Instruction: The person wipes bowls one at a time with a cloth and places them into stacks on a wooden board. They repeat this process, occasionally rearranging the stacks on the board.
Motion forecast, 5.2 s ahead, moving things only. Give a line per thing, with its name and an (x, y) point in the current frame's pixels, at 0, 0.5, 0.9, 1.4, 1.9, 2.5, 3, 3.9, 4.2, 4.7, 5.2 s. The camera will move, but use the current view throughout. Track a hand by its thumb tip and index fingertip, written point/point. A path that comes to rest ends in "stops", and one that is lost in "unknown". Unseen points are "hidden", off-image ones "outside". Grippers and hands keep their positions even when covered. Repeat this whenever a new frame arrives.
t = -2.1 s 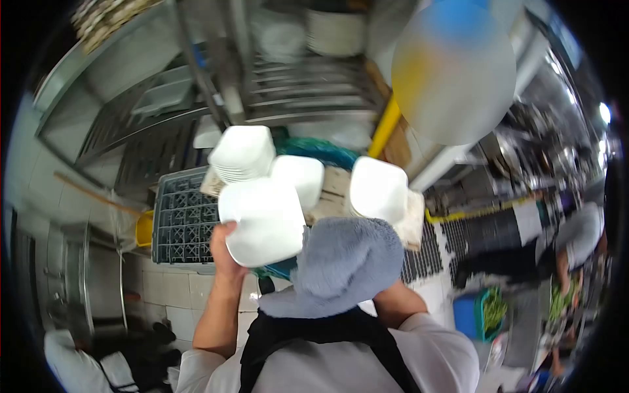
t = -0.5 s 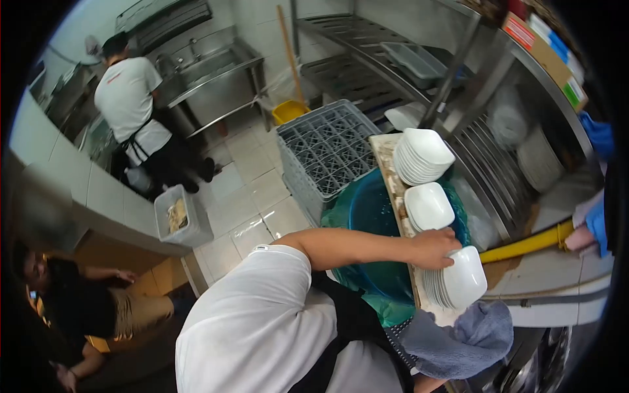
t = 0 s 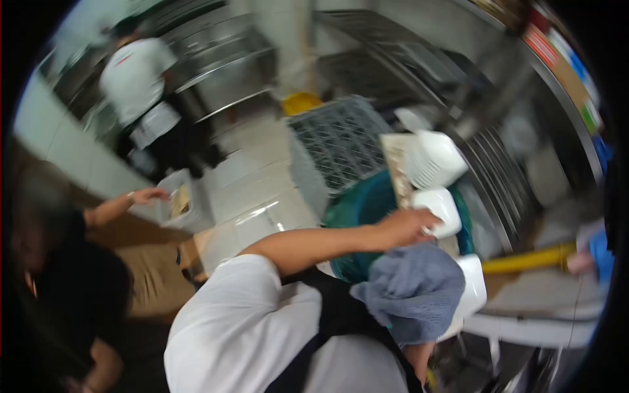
grey-blue cloth: (415, 292) (432, 357) (422, 376) outside outside outside outside (456, 346) (450, 373) (441, 355) (439, 341)
white square bowl: (438, 211) (438, 211) (438, 211) (442, 216) (466, 223) (489, 236) (490, 270) (506, 321) (492, 347) (466, 321) (473, 315)
left hand: (427, 236)/(441, 221) (430, 225)/(436, 222) (416, 224)/(414, 222) (422, 231)/(430, 226) (455, 239)/(456, 233) (475, 247)/(483, 238) (479, 273)/(490, 264) (476, 337)/(474, 338) (463, 347)/(471, 347) (483, 302)/(479, 306) (474, 315)/(477, 303)
right hand: (414, 291)/(423, 287) (421, 346)/(428, 343) (415, 353)/(426, 353) (452, 387)/outside (445, 386)/(449, 388) (435, 392)/outside (438, 385)/(448, 387) (466, 317)/(476, 321) (477, 338)/(483, 341) (444, 345)/(451, 344) (436, 329)/(443, 329)

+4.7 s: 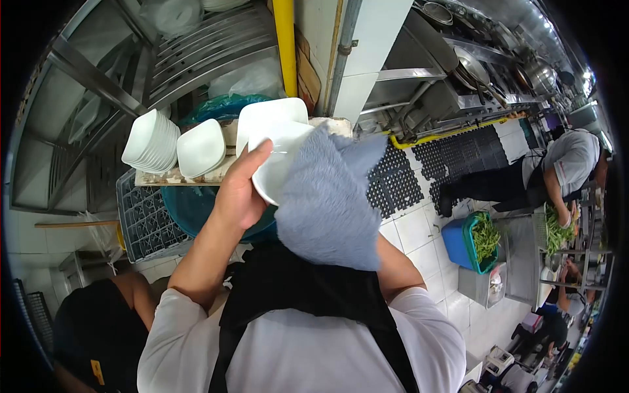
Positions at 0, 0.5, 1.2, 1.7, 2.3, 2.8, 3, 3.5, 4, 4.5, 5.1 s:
grey-blue cloth: (329, 199) (308, 197) (410, 216) (346, 137) (330, 138) (351, 197) (332, 206) (290, 221) (299, 215) (199, 188) (245, 160)
white square bowl: (280, 162) (266, 159) (260, 129) (272, 130) (261, 130) (238, 129) stops
white square bowl: (200, 147) (200, 147) (200, 147) (200, 147) (200, 147) (200, 147) (200, 147) (198, 146) (199, 142) (186, 148) (151, 166)
left hand: (255, 136)/(281, 126) (265, 156)/(271, 133) (236, 117)/(240, 112) (251, 110)/(250, 101) (250, 106)/(251, 101) (211, 175)/(207, 152) (209, 171)/(211, 153) (205, 176)/(206, 170) (207, 164)/(211, 153) (191, 192)/(193, 170) (178, 218)/(194, 199)
right hand: (313, 195)/(318, 182) (285, 203)/(290, 191) (412, 182)/(422, 171) (325, 140)/(339, 134) (313, 128)/(314, 115) (295, 189)/(305, 156) (308, 199)/(326, 172) (271, 207)/(291, 170) (287, 198)/(294, 165) (204, 179)/(189, 136) (215, 174)/(208, 123)

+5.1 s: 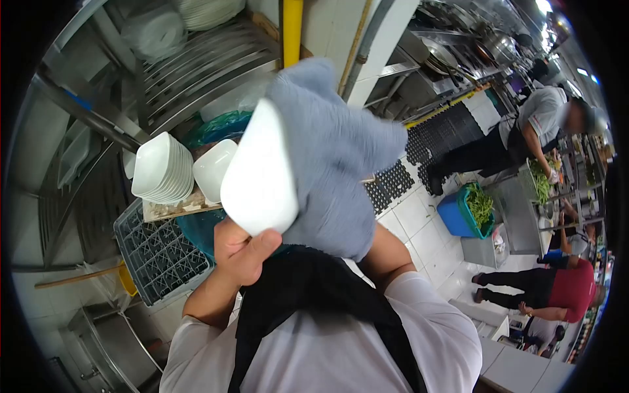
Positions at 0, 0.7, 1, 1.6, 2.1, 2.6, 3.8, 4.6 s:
grey-blue cloth: (329, 162) (304, 229) (323, 202) (294, 223) (397, 231) (402, 232) (376, 210) (292, 198)
white square bowl: (260, 172) (234, 203) (235, 218) (253, 196) (297, 139) (330, 133) (302, 135) (302, 135)
white square bowl: (213, 169) (213, 169) (213, 169) (213, 169) (213, 169) (213, 169) (218, 162) (196, 184)
left hand: (270, 231)/(276, 210) (219, 194)/(250, 176) (229, 202)/(253, 178) (240, 196)/(258, 173) (253, 122)/(259, 112) (277, 125)/(275, 123) (236, 189)/(232, 168) (224, 229)/(231, 200)
right hand: (290, 182)/(288, 129) (285, 235)/(285, 189) (293, 216)/(292, 176) (276, 232)/(267, 202) (390, 210)/(393, 191) (405, 205)/(409, 192) (362, 208)/(365, 189) (249, 210)/(263, 173)

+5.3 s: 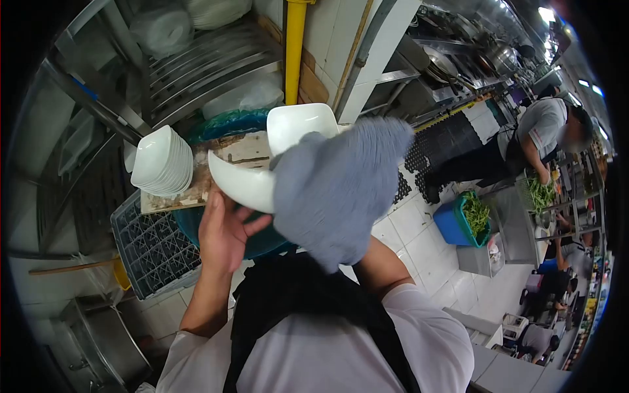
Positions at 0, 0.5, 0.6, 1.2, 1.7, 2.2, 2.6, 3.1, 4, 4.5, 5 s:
grey-blue cloth: (336, 192) (305, 208) (290, 206) (278, 219) (387, 238) (400, 230) (391, 209) (367, 227) (176, 231) (223, 211) (236, 257)
white square bowl: (248, 184) (237, 200) (236, 203) (253, 163) (297, 124) (303, 130) stops
small white square bowl: (151, 156) (151, 156) (151, 156) (151, 156) (151, 156) (151, 156) (151, 156) (151, 156) (118, 155) (142, 198) (195, 217)
left hand: (209, 193)/(234, 170) (220, 198)/(242, 176) (224, 197)/(244, 173) (232, 187)/(245, 158) (264, 109)/(264, 98) (272, 130)/(273, 120) (270, 129)/(257, 116) (138, 188)/(143, 171) (117, 182)/(126, 172) (138, 247)/(147, 224) (177, 218)/(191, 209)
right hand: (289, 201)/(303, 164) (266, 233)/(264, 189) (256, 233)/(255, 190) (261, 237)/(257, 197) (374, 223)/(388, 208) (382, 215)/(401, 209) (400, 182)/(400, 171) (374, 207)/(370, 192) (168, 231)/(164, 211) (185, 218)/(178, 188) (221, 259)/(209, 241)

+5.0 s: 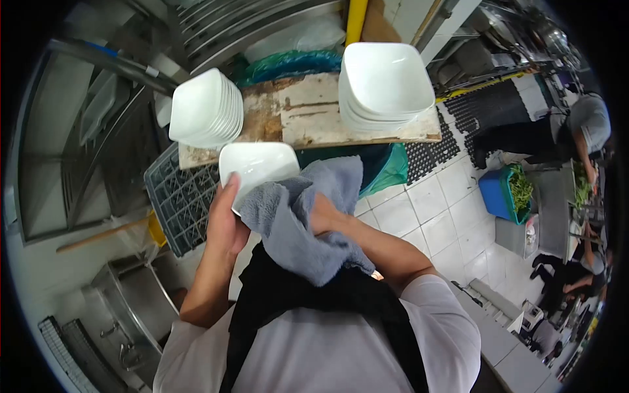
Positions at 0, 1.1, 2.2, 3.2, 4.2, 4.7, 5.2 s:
grey-blue cloth: (305, 218) (322, 218) (279, 205) (284, 222) (312, 229) (200, 214) (263, 203)
small white square bowl: (258, 173) (288, 121) (299, 103) stops
small white square bowl: (196, 105) (196, 105) (196, 105) (198, 101) (196, 111) (157, 122) (176, 185)
left hand: (234, 175)/(249, 162) (265, 114)/(273, 109) (188, 139)/(188, 133) (200, 140)/(205, 124) (201, 144)/(203, 129) (178, 152)/(186, 153) (179, 194)/(186, 158)
right hand: (286, 221)/(273, 199) (297, 220)/(304, 187) (300, 209)/(316, 187) (246, 218)/(237, 179) (264, 243)/(255, 211) (186, 181)/(180, 158) (242, 165)/(242, 142)

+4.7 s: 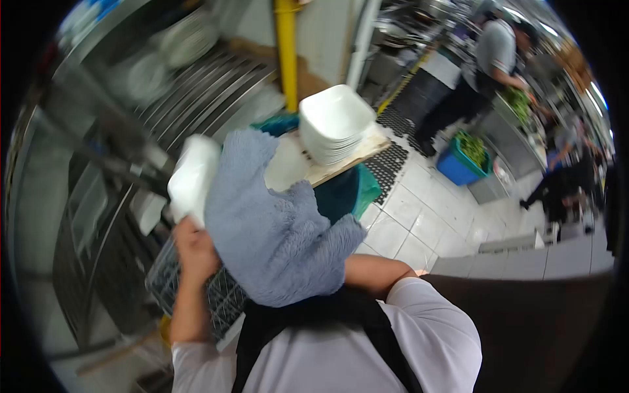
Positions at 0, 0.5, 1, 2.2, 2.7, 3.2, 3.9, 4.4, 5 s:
grey-blue cloth: (270, 226) (299, 224) (310, 247) (367, 238) (330, 211) (319, 230) (319, 215) (265, 216) (306, 205)
small white square bowl: (194, 180) (226, 227) (256, 232) (277, 166) (277, 167) (251, 167) stops
small white square bowl: hidden (196, 186) (196, 186) (196, 186) (196, 186) (196, 186) (195, 188) (233, 157) (252, 201)
left hand: (207, 212)/(213, 213) (220, 248)/(214, 219) (247, 229)/(250, 210) (257, 162)/(253, 164) (263, 171)/(257, 171) (201, 220)/(200, 206) (209, 214)/(208, 202) (249, 223)/(253, 215) (227, 213)/(233, 197)
right hand: (251, 204)/(244, 186) (270, 203)/(266, 183) (281, 256)/(267, 232) (344, 246)/(343, 230) (304, 200)/(310, 188) (298, 241)/(298, 201) (299, 238)/(294, 183) (257, 225)/(254, 164) (275, 205)/(272, 169)

